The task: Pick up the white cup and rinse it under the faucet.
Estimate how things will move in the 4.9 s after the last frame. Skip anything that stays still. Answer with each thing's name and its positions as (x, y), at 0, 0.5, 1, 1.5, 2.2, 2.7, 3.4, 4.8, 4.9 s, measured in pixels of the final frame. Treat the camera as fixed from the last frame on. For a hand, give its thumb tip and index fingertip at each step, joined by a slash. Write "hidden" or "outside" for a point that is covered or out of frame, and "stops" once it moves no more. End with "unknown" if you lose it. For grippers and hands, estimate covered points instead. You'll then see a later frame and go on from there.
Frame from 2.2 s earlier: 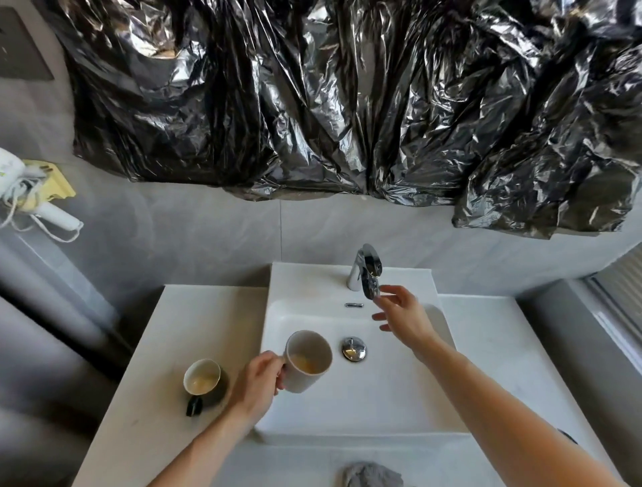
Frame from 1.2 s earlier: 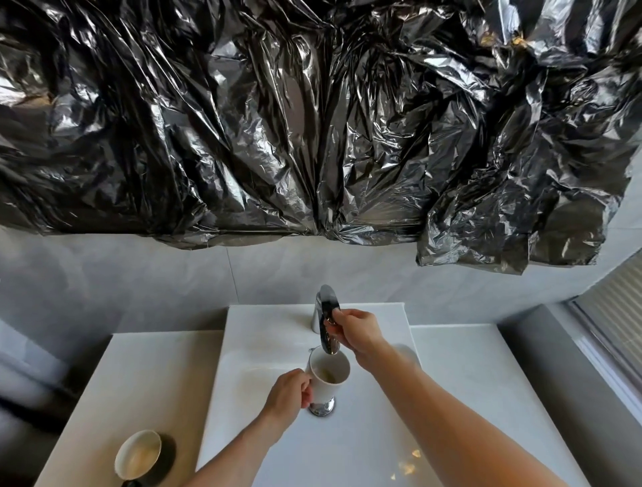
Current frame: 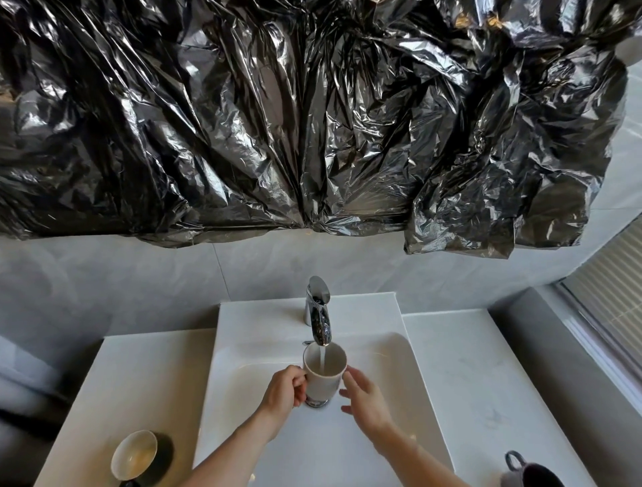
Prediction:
white cup: (324, 372) (321, 370) (321, 370) (319, 370) (316, 368) (320, 370) (321, 370) (297, 382) (293, 387)
left hand: (299, 375)/(292, 387) (295, 375)/(290, 386) (308, 364)/(303, 389) (305, 365)/(303, 388) (301, 368)/(300, 392) (305, 372)/(302, 392) (307, 369)/(301, 390) (284, 381)/(272, 409) (279, 384)/(265, 412)
right hand: (344, 373)/(336, 369) (338, 361)/(327, 361) (338, 364)/(326, 362) (337, 358)/(322, 358) (331, 361)/(319, 351) (335, 369)/(326, 356) (335, 360)/(329, 352) (367, 416)/(357, 392) (377, 442)/(370, 419)

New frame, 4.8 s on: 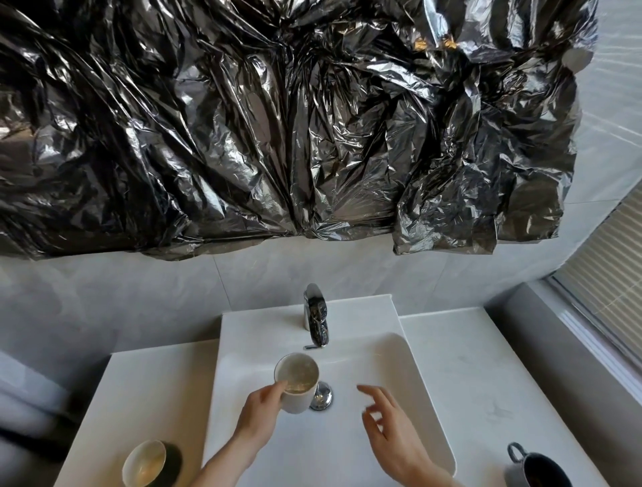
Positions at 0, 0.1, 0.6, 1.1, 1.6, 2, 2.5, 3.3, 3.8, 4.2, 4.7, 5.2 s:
white cup: (297, 383) (294, 387) (306, 387) (316, 394) (311, 395) (303, 399) (293, 394) (283, 419) (303, 376) (311, 365) (311, 366) (316, 373)
left hand: (285, 382)/(274, 409) (280, 385)/(268, 412) (289, 389)/(273, 415) (307, 393)/(279, 414) (307, 395)/(281, 413) (308, 395)/(284, 416) (308, 400)/(291, 403) (297, 393)/(280, 410) (294, 359)/(291, 378) (293, 374)/(293, 382) (293, 375)/(293, 386) (314, 386)/(297, 394)
right hand: (366, 412)/(355, 389) (378, 437)/(369, 415) (395, 464)/(390, 463) (386, 471)/outside (386, 472)/outside (385, 471)/outside (386, 470)/outside (379, 460)/(387, 475) (330, 305)/(326, 323) (323, 309)/(323, 315) (323, 305)/(320, 309) (322, 303)/(319, 307)

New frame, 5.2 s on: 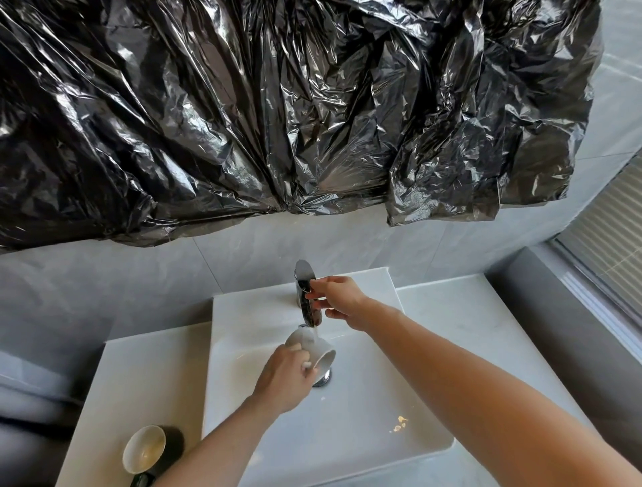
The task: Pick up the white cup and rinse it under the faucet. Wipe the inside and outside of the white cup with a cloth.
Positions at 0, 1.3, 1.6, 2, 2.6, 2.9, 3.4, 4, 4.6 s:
white cup: (311, 353) (296, 339) (307, 345) (312, 362) (316, 358) (317, 351) (305, 361) (272, 385) (256, 403)
left hand: (309, 366)/(292, 375) (298, 365)/(294, 360) (295, 363)/(294, 373) (292, 371)/(298, 375) (303, 358)/(289, 370) (310, 364)/(299, 373) (297, 354)/(283, 380) (282, 400)/(278, 407) (251, 442)/(248, 460)
right hand: (313, 282)/(310, 287) (310, 283)/(310, 287) (310, 283)/(310, 288) (310, 282)/(310, 288) (310, 283)/(311, 288) (309, 284)/(308, 288) (324, 307)/(323, 324) (398, 481)/(396, 465) outside

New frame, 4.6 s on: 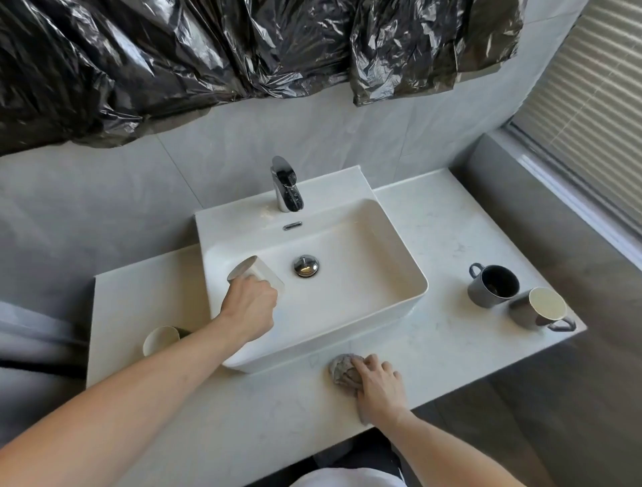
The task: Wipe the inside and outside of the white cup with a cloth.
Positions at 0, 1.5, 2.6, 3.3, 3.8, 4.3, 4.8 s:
white cup: (256, 278) (294, 238) (322, 190) (315, 203) (320, 214) (330, 184) (291, 186)
gray cloth: (350, 377) (320, 268) (361, 227) (380, 196) (382, 225) (379, 226) (353, 179)
left hand: (257, 310)/(257, 320) (274, 237)/(299, 270) (290, 187)/(294, 224) (290, 213)/(286, 222) (292, 224)/(277, 224) (374, 196)/(302, 162) (305, 146)/(303, 165)
right hand: (362, 393)/(355, 359) (317, 280)/(317, 243) (358, 201)/(343, 210) (357, 205)/(346, 173) (349, 178)/(329, 187) (362, 154)/(327, 182) (337, 189)/(323, 134)

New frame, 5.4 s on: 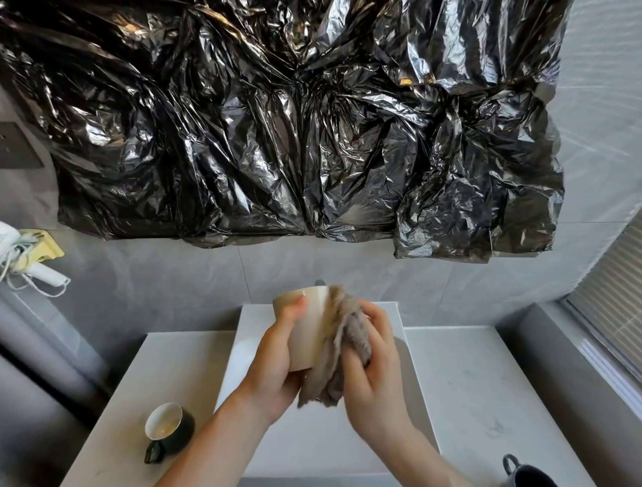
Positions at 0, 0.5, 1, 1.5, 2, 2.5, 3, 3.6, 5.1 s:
white cup: (305, 327) (313, 333) (325, 339) (323, 340) (328, 337) (316, 347) (334, 366) (332, 362) (306, 345)
gray cloth: (338, 344) (352, 352) (366, 335) (366, 335) (375, 339) (345, 363) (372, 413) (360, 401) (357, 358)
left hand: (310, 298)/(334, 310) (311, 306)/(323, 302) (331, 332)/(331, 307) (334, 339)/(328, 307) (358, 374)/(338, 308) (338, 386)/(330, 316) (351, 406)/(351, 326) (360, 395)/(347, 325) (329, 382)/(312, 316)
right hand: (348, 338)/(330, 319) (348, 354)/(328, 329) (366, 316)/(350, 298) (363, 322)/(356, 296) (347, 328)/(340, 325) (336, 360)/(319, 354) (351, 361)/(365, 368) (346, 352)/(355, 376) (373, 364)/(340, 349)

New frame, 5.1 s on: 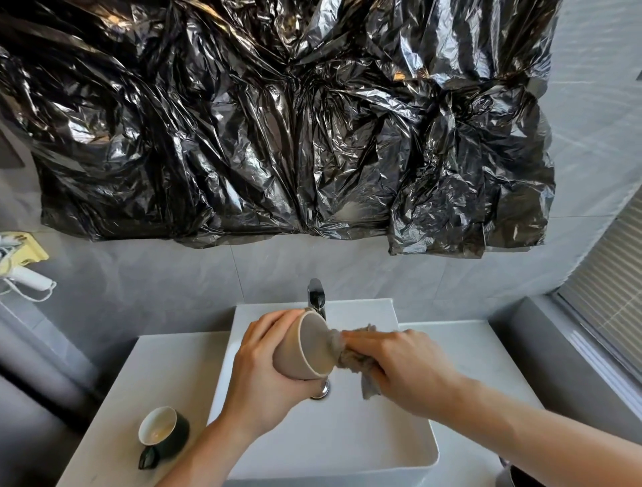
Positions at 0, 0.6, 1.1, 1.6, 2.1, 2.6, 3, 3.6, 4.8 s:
white cup: (303, 345) (326, 357) (325, 353) (331, 370) (318, 363) (324, 359) (315, 342) (307, 357) (306, 357)
gray cloth: (355, 357) (362, 384) (366, 392) (363, 416) (341, 407) (338, 406) (356, 398) (349, 379) (332, 411)
left hand: (327, 382)/(309, 316) (360, 396)/(341, 321) (344, 394)/(336, 316) (341, 408)/(342, 333) (343, 383)/(328, 325) (332, 378)/(331, 323) (337, 367)/(314, 311) (316, 330)/(318, 333) (287, 328)/(329, 345)
right hand: (371, 363)/(338, 348) (337, 338)/(326, 356) (349, 376)/(360, 386) (345, 375)/(351, 384) (337, 368)/(325, 384) (357, 378)/(351, 386) (368, 371)/(347, 374) (340, 372)/(343, 352) (317, 418)/(324, 419)

